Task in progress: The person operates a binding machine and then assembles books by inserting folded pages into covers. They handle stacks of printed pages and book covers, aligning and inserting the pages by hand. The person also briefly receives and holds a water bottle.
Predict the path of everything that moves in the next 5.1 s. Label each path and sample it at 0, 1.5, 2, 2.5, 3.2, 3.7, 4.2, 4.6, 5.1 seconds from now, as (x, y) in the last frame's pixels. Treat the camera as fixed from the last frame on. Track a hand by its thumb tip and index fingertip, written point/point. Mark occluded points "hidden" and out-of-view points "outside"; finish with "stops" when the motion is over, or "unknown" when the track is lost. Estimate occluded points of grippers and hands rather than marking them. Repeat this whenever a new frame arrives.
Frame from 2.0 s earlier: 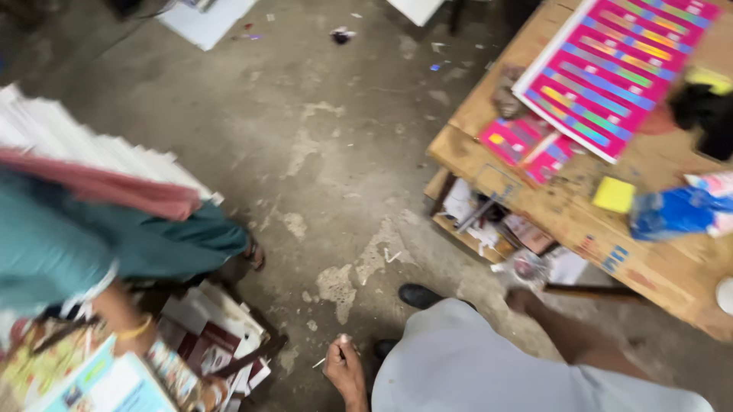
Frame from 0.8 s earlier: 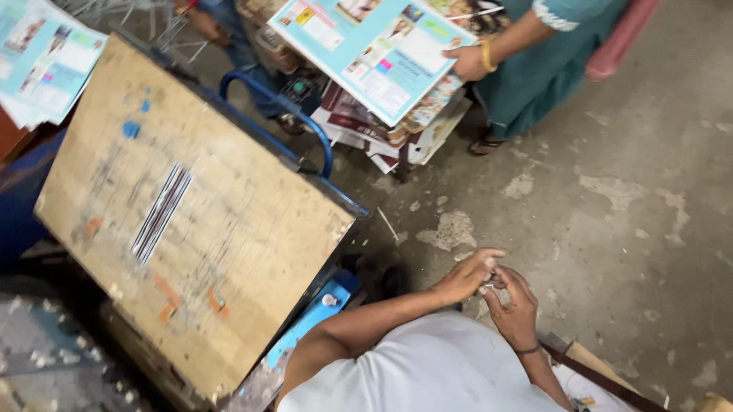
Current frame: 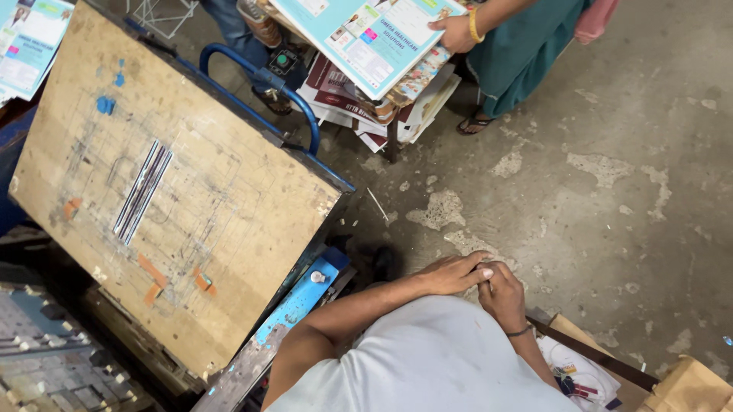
left hand: (489, 273)/(488, 256) (448, 190)/(450, 181) (416, 123)/(420, 108) (494, 73)/(504, 0) (562, 159)/(588, 117) (458, 127)/(460, 113) (537, 83)/(610, 38) (593, 154)/(627, 109) (479, 110)/(480, 93)
right hand: (481, 275)/(481, 267) (452, 200)/(450, 193) (429, 141)/(427, 129) (513, 28)/outside (567, 35)/outside (497, 134)/(491, 135) (559, 34)/outside (580, 19)/outside (525, 109)/(522, 101)

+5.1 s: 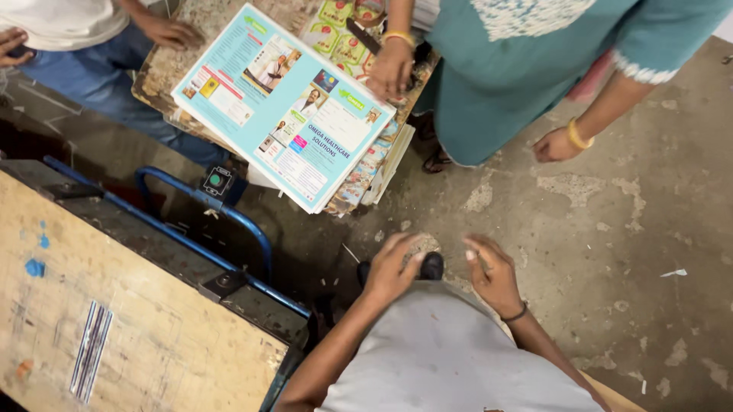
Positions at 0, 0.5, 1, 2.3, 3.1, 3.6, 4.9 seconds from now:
brown tape roll: (368, 9) (368, 9) (368, 9) (313, 126) (288, 129) (387, 202) outside
large black scissors: (371, 44) (371, 44) (371, 44) (371, 44) (352, 41) (406, 183) outside
left hand: (420, 254)/(419, 234) (372, 244)/(361, 225) (270, 197)/(256, 201) (306, 131)/(309, 135) (298, 136)/(296, 137) (387, 224)/(402, 200) outside
right hand: (467, 249)/(464, 236) (422, 231)/(414, 219) (371, 112)/(383, 91) (333, 104)/(327, 97) (355, 58)/(360, 43) (392, 185)/(412, 172) outside

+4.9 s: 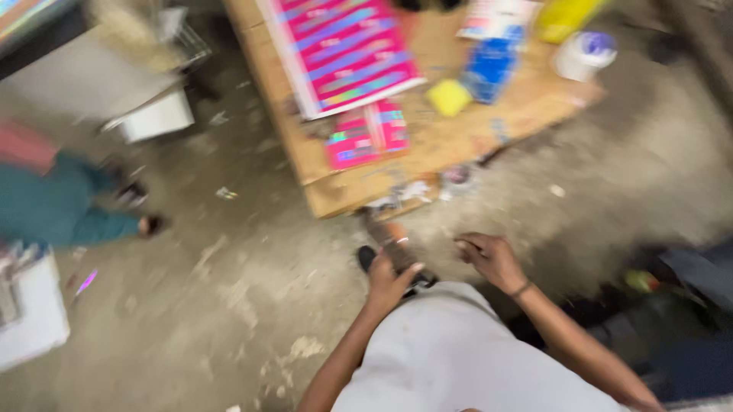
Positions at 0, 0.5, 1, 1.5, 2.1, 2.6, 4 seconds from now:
brown tape roll: (394, 236) (372, 185) (421, 156) (447, 147) (541, 109) (538, 70) hidden
large black scissors: (396, 252) (381, 194) (519, 124) (522, 73) (522, 73) (522, 73) hidden
left hand: (418, 266)/(405, 255) (407, 222)/(403, 206) (422, 180)/(418, 168) (444, 183)/(446, 171) (443, 182)/(444, 165) (387, 265)/(380, 262) outside
right hand: (461, 246)/(457, 240) (404, 224)/(406, 198) (512, 143)/(521, 134) (522, 121)/(520, 112) (537, 142)/(539, 138) (509, 124)/(501, 118) outside

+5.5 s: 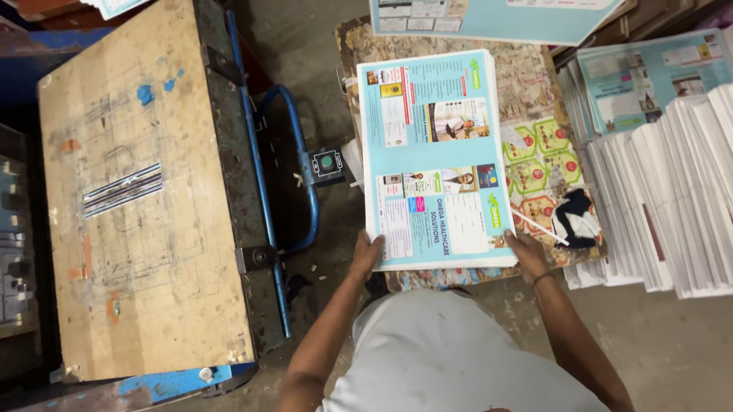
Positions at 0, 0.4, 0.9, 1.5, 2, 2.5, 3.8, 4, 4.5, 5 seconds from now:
stack of light blue printed sheets: (433, 160) (468, 160) (467, 178) (478, 177) (472, 183) (465, 193) (461, 177) (460, 174) (459, 161) (464, 139)
left hand: (382, 232)/(375, 224) (422, 251)/(416, 241) (369, 104)/(325, 59) (398, 55)/(392, 19) (349, 111)/(360, 72) (344, 108)/(339, 102) (495, 85)/(465, 84) (485, 89)/(453, 92) (491, 87)/(491, 70) (510, 158)/(508, 147)
right hand: (504, 230)/(499, 233) (560, 212)/(563, 202) (567, 277)/(581, 248) (574, 275)/(583, 266) (585, 283)/(646, 251) (578, 285)/(625, 252) (541, 255)/(539, 248) (531, 123)/(529, 115) (518, 75)/(500, 82) (462, 95)/(446, 91)

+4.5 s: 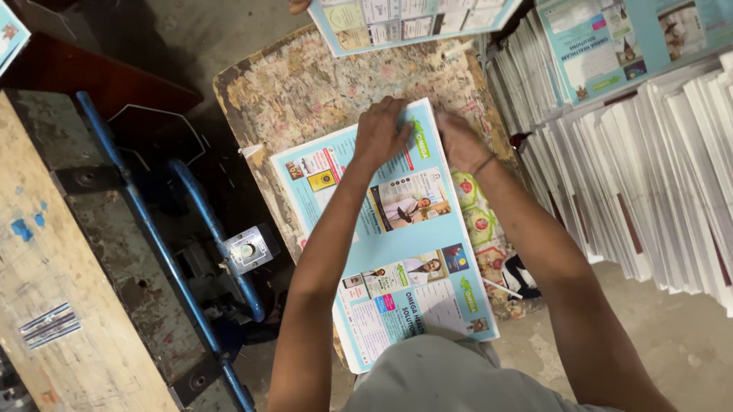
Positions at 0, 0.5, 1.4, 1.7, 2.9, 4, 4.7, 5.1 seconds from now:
stack of light blue printed sheets: (385, 237) (350, 266) (330, 283) (316, 277) (331, 260) (349, 253) (372, 278) (380, 287)
left hand: (411, 126)/(408, 103) (421, 276)/(414, 269) (415, 274)/(413, 254) (412, 310)/(413, 308) (405, 309)/(409, 307) (318, 240)/(295, 228) (309, 233)/(286, 221) (329, 272)/(313, 257)
right hand: (439, 108)/(422, 114) (377, 149)/(363, 133) (392, 146)/(373, 160) (378, 208)/(359, 171) (373, 143)/(370, 112) (370, 105)/(359, 91) (467, 157)/(458, 144) (494, 192)/(481, 178)

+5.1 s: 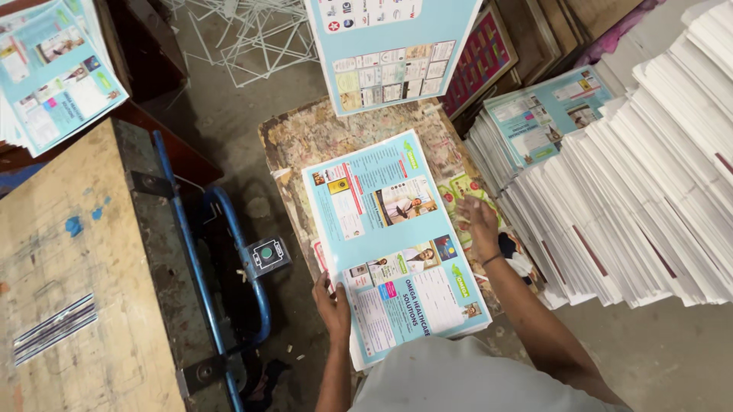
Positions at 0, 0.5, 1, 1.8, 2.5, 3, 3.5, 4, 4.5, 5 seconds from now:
stack of light blue printed sheets: (395, 246) (386, 252) (386, 252) (386, 252) (386, 252) (359, 261) (253, 243) stops
thick stack of light blue printed sheets: (392, 48) (392, 48) (392, 48) (401, 143) (353, 169) (365, 192) (375, 213) (458, 271) (369, 222) (370, 201)
left hand: (339, 285)/(325, 272) (346, 282)/(332, 270) (355, 272)/(346, 259) (385, 255)/(391, 238) (403, 262)/(383, 236) (340, 288)/(298, 263) (318, 290)/(317, 288) (361, 304)/(355, 301) (309, 272)/(307, 271) (320, 216)/(310, 213)
right hand: (475, 200)/(464, 195) (457, 200)/(445, 194) (466, 204)/(457, 199) (554, 192)/(540, 182) (378, 256)/(372, 221) unknown

